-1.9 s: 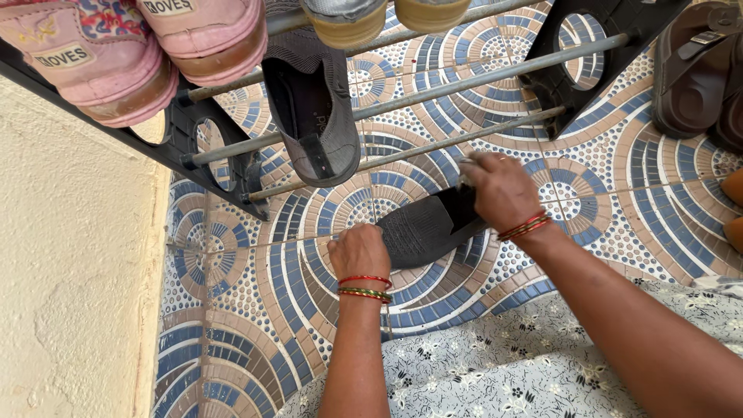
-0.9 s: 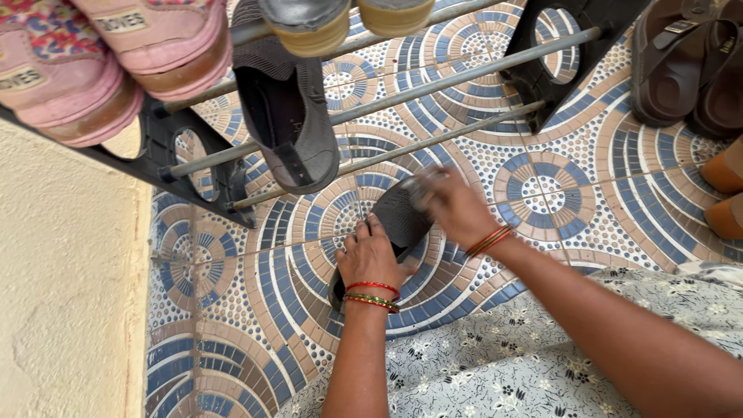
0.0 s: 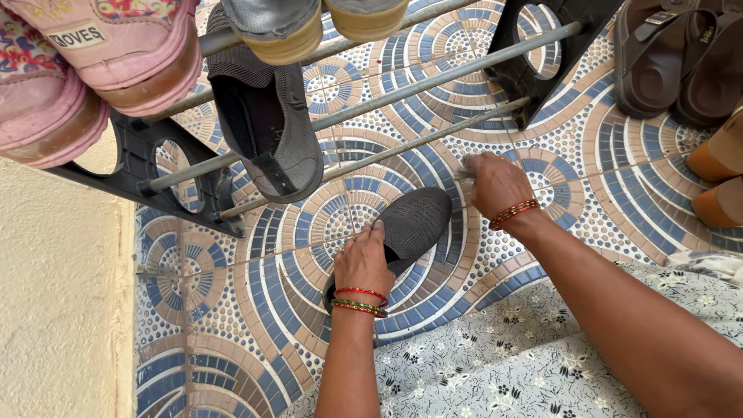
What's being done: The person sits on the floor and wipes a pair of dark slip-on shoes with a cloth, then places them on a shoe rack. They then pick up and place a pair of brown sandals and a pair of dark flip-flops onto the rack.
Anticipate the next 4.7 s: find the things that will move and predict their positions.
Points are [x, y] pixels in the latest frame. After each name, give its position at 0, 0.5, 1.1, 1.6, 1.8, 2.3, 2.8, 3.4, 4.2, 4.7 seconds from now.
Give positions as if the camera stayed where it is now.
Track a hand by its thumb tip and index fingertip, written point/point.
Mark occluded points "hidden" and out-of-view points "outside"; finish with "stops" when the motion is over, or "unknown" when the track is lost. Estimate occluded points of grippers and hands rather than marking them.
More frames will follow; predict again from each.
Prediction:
dark gray slip-on shoe: [397, 238] [396, 239] [387, 237] [394, 236] [394, 225] [401, 220] [389, 223] [389, 212] [409, 226] [402, 221]
small gray wiping cloth: [464, 173] [463, 174] [413, 191] [442, 163] [384, 248] [386, 252] [419, 209] [406, 241] [447, 202] [441, 209]
left hand: [382, 272]/[377, 221] [402, 288]/[369, 264] [366, 241]/[361, 243] [367, 239]/[366, 244] [365, 233]/[363, 233] [373, 236]/[373, 236] [392, 239]/[391, 241] [405, 247]/[397, 248] [416, 254]/[401, 238] [390, 243]/[383, 241]
right hand: [472, 181]/[458, 169] [470, 176]/[457, 166] [436, 200]/[418, 187] [457, 174]/[444, 167] [393, 273]/[376, 266] [404, 256]/[387, 253] [426, 216]/[411, 198] [416, 243]/[405, 237] [441, 208]/[439, 186] [442, 225]/[432, 214]

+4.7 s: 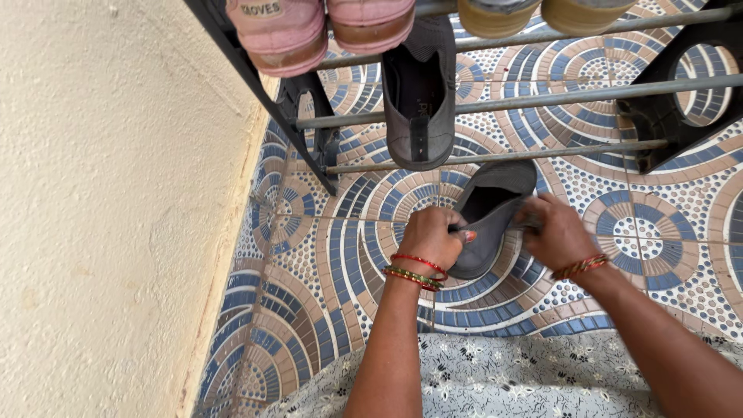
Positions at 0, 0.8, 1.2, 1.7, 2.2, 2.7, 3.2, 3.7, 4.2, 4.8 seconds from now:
dark gray slip-on shoe: [488, 218] [485, 207] [485, 223] [438, 273] [442, 271] [463, 267] [475, 282] [468, 275] [461, 271] [467, 221]
small gray wiping cloth: [525, 218] [483, 243] [519, 209] [479, 215] [491, 237] [474, 234] [495, 254] [509, 263] [515, 217] [506, 225]
left hand: [470, 236]/[461, 233] [462, 243]/[455, 237] [483, 274]/[468, 271] [409, 231]/[408, 241] [434, 250]/[422, 251] [462, 255]/[461, 247] [455, 224]/[458, 224] [418, 224]/[434, 209] [399, 222]/[400, 225] [417, 250]/[409, 249]
right hand: [521, 234]/[513, 221] [500, 250]/[485, 245] [523, 216]/[515, 203] [492, 241]/[467, 227] [507, 256]/[493, 254] [488, 243]/[474, 230] [496, 253]/[500, 258] [515, 255]/[508, 254] [528, 220]/[510, 219] [509, 232]/[500, 231]

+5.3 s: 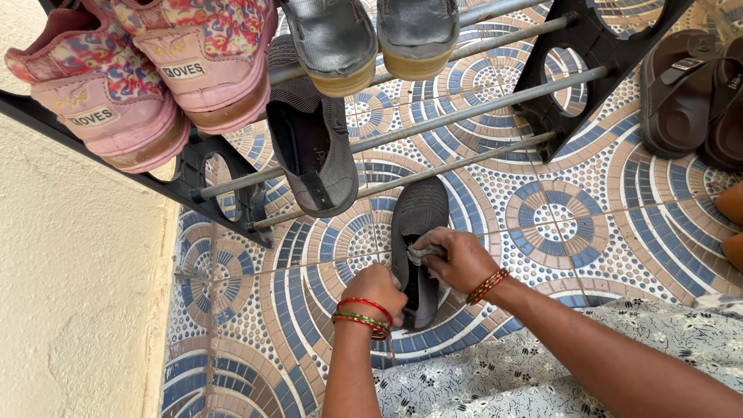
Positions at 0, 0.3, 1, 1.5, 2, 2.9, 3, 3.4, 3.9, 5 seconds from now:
dark gray slip-on shoe: [416, 246] [426, 252] [393, 252] [357, 257] [354, 260] [354, 269] [354, 269] [357, 273] [360, 275] [387, 286]
small gray wiping cloth: [425, 253] [452, 240] [450, 221] [435, 219] [418, 237] [453, 248] [458, 241] [452, 244] [436, 224] [448, 250]
left hand: [401, 298]/[398, 307] [411, 281]/[399, 267] [431, 284]/[413, 276] [408, 249]/[399, 253] [398, 247]/[396, 249] [401, 266]/[399, 269] [402, 266]/[399, 269] [425, 261]/[415, 249] [423, 262]/[423, 252] [365, 261]/[343, 274]
right hand: [428, 260]/[420, 248] [458, 246]/[456, 217] [450, 233]/[443, 214] [447, 231]/[443, 217] [437, 242]/[431, 234] [452, 243]/[456, 246] [451, 241]/[461, 242] [452, 249]/[457, 245] [450, 237]/[428, 218] [442, 246]/[438, 240]

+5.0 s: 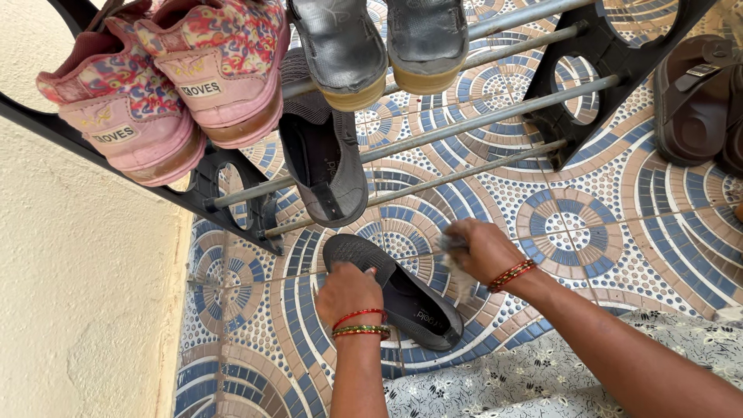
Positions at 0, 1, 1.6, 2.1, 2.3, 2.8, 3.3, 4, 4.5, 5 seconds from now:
dark gray slip-on shoe: [395, 293] [435, 289] [439, 292] [442, 285] [440, 293] [454, 306] [491, 364] [473, 336] [453, 290] [436, 311]
small gray wiping cloth: [455, 255] [432, 236] [427, 236] [460, 220] [455, 238] [527, 272] [529, 295] [507, 272] [497, 270] [494, 294]
left hand: [373, 268]/[351, 281] [439, 310]/[399, 246] [435, 313]/[411, 268] [439, 313]/[403, 264] [436, 323]/[401, 291] [425, 346]/[408, 323] [447, 409]/[437, 400] [443, 381]/[439, 369] [444, 335]/[449, 334] [416, 317]/[417, 319]
right hand: [449, 252]/[445, 245] [451, 240]/[443, 226] [440, 255]/[418, 248] [484, 226]/[465, 220] [487, 249]/[471, 240] [543, 294]/[532, 273] [566, 343]/[556, 309] [518, 294]/[519, 273] [509, 291]/[499, 268] [484, 303]/[484, 280]

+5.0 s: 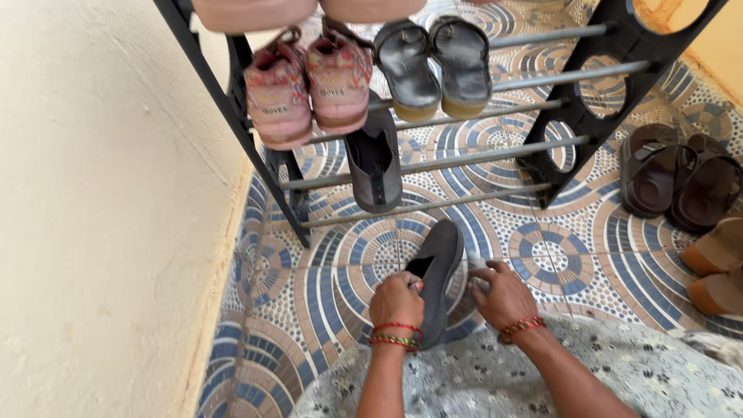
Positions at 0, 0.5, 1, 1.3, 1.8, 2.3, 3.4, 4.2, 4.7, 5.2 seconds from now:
dark gray slip-on shoe: [433, 282] [374, 289] [334, 203] [328, 187] [330, 184] [313, 189] stops
small gray wiping cloth: [477, 286] [495, 286] stops
tan sandal with cream strap: [714, 247] [714, 247] [714, 247] [714, 247] [714, 247] [714, 247] [714, 247] [710, 252] [611, 238] [554, 248]
tan sandal with cream strap: [717, 291] hidden hidden hidden hidden hidden [737, 277] outside [665, 252] [610, 257]
left hand: [417, 284]/[418, 287] [388, 295]/[380, 303] [348, 243]/[352, 226] [333, 217]/[306, 181] [333, 222]/[308, 209] [356, 240]/[318, 213] [687, 291]/[681, 266] [676, 296]/[674, 272] [623, 280]/[615, 255] [554, 286]/[539, 259]
right hand: [469, 282]/[471, 267] [398, 308]/[404, 280] [354, 238]/[366, 201] [345, 201]/[354, 187] [346, 218]/[347, 198] [360, 227]/[359, 226] [697, 259]/[711, 267] [734, 261]/[739, 271] [634, 259]/[641, 271] [579, 282]/[587, 283]

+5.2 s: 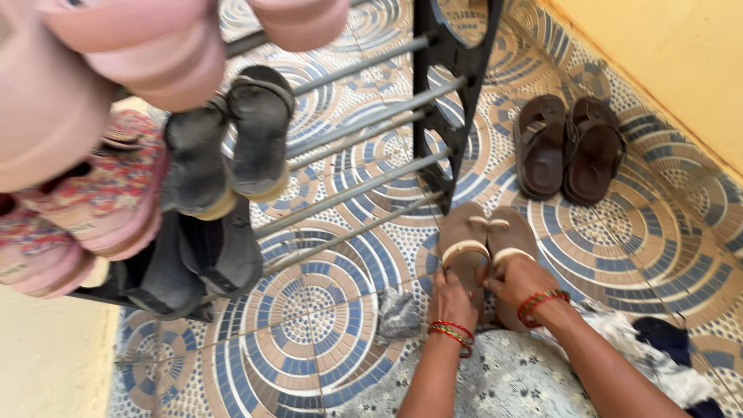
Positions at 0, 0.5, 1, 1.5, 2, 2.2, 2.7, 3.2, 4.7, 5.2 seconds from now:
tan sandal with cream strap: [463, 253] [409, 252] [306, 226] [292, 214] stops
tan sandal with cream strap: [512, 255] [520, 274] [520, 274] [520, 274] [520, 274] [520, 274] [513, 254] [460, 263] [316, 180] [322, 184]
left hand: [466, 296]/[449, 270] [409, 302]/[378, 276] [305, 242]/[273, 223] [316, 247]/[302, 223] [383, 263]/[362, 231] [437, 270]/[428, 236] [487, 289]/[480, 251] [466, 295]/[435, 260] [339, 215]/[322, 185] [356, 213]/[340, 185]
right hand: [489, 286]/[499, 283] [418, 310]/[430, 284] [328, 265]/[331, 225] [323, 252]/[320, 216] [385, 263]/[373, 228] [457, 269]/[448, 230] [520, 272]/[529, 255] [489, 270]/[494, 251] [354, 239]/[347, 177] [353, 229]/[361, 164]

